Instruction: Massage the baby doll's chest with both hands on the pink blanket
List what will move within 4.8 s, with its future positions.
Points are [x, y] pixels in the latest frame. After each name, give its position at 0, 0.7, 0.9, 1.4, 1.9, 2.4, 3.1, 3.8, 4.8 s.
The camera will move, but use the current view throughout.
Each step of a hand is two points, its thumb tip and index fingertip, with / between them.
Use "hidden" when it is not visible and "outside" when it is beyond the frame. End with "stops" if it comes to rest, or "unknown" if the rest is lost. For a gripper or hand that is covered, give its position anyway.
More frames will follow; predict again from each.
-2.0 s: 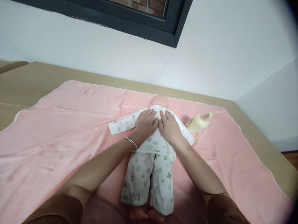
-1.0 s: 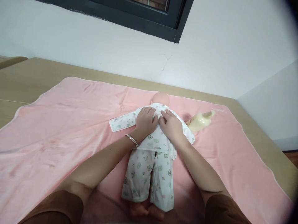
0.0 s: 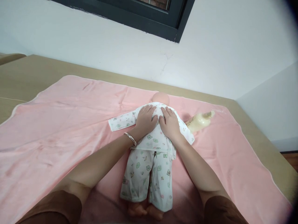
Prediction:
left hand: [155, 115]/[157, 108] [155, 115]/[156, 107] [155, 114]/[156, 107] [155, 114]/[157, 109] [155, 115]/[157, 112] [156, 116]/[157, 113] [156, 116]/[157, 106] [155, 114]/[156, 107] [175, 138]/[176, 126]
right hand: [161, 116]/[161, 108] [161, 116]/[162, 107] [161, 116]/[165, 106] [156, 122]/[159, 112] [159, 121]/[160, 110] [159, 120]/[160, 110] [160, 119]/[157, 108] [159, 118]/[157, 109] [204, 125]/[202, 107]

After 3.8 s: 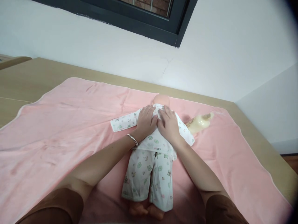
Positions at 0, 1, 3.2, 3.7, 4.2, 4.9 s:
left hand: [156, 115]/[157, 108] [175, 139]/[176, 127] unknown
right hand: [160, 120]/[158, 111] [203, 126]/[202, 109] unknown

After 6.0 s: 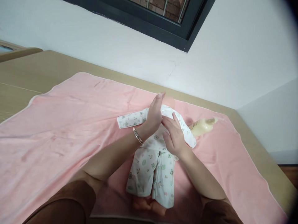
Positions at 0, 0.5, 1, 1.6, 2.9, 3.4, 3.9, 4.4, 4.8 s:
left hand: [158, 93]/[166, 92] [160, 104]/[162, 110] [159, 105]/[162, 110] [158, 105]/[162, 108] [164, 116]/[163, 116] [164, 116]/[164, 115] [163, 116]/[163, 114] [162, 116]/[162, 110] [162, 116]/[162, 110]
right hand: [163, 133]/[158, 118] [165, 119]/[168, 111] [165, 119]/[171, 112] [160, 124]/[157, 114] [168, 119]/[169, 115] [168, 119]/[170, 114] [168, 118]/[170, 113] [167, 118]/[171, 110] unknown

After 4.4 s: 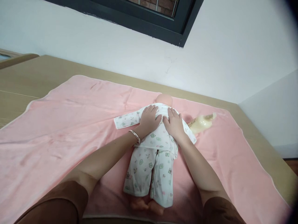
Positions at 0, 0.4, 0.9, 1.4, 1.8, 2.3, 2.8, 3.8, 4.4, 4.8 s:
left hand: [159, 115]/[159, 109] [159, 114]/[159, 108] [159, 115]/[159, 108] [160, 115]/[158, 109] [160, 116]/[160, 116] [160, 116]/[160, 115] [160, 115]/[160, 112] [159, 115]/[159, 111] [158, 116]/[160, 109] [159, 115]/[159, 116]

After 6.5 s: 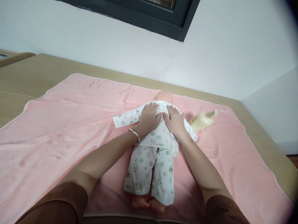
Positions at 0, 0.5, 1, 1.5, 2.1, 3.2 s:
left hand: [159, 113]/[160, 106] [160, 111]/[156, 102] [153, 108]/[152, 97] [155, 108]/[154, 98] [155, 108]/[154, 100] [160, 147]/[162, 148]
right hand: [164, 112]/[166, 106] [166, 114]/[167, 107] [161, 115]/[162, 107] [161, 116]/[160, 106] [160, 121]/[160, 110] [236, 143]/[229, 114]

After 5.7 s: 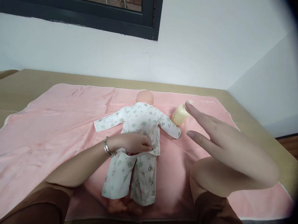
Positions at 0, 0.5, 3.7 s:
right hand: [190, 131]/[186, 103] [198, 129]/[197, 103] [131, 141]/[129, 134]

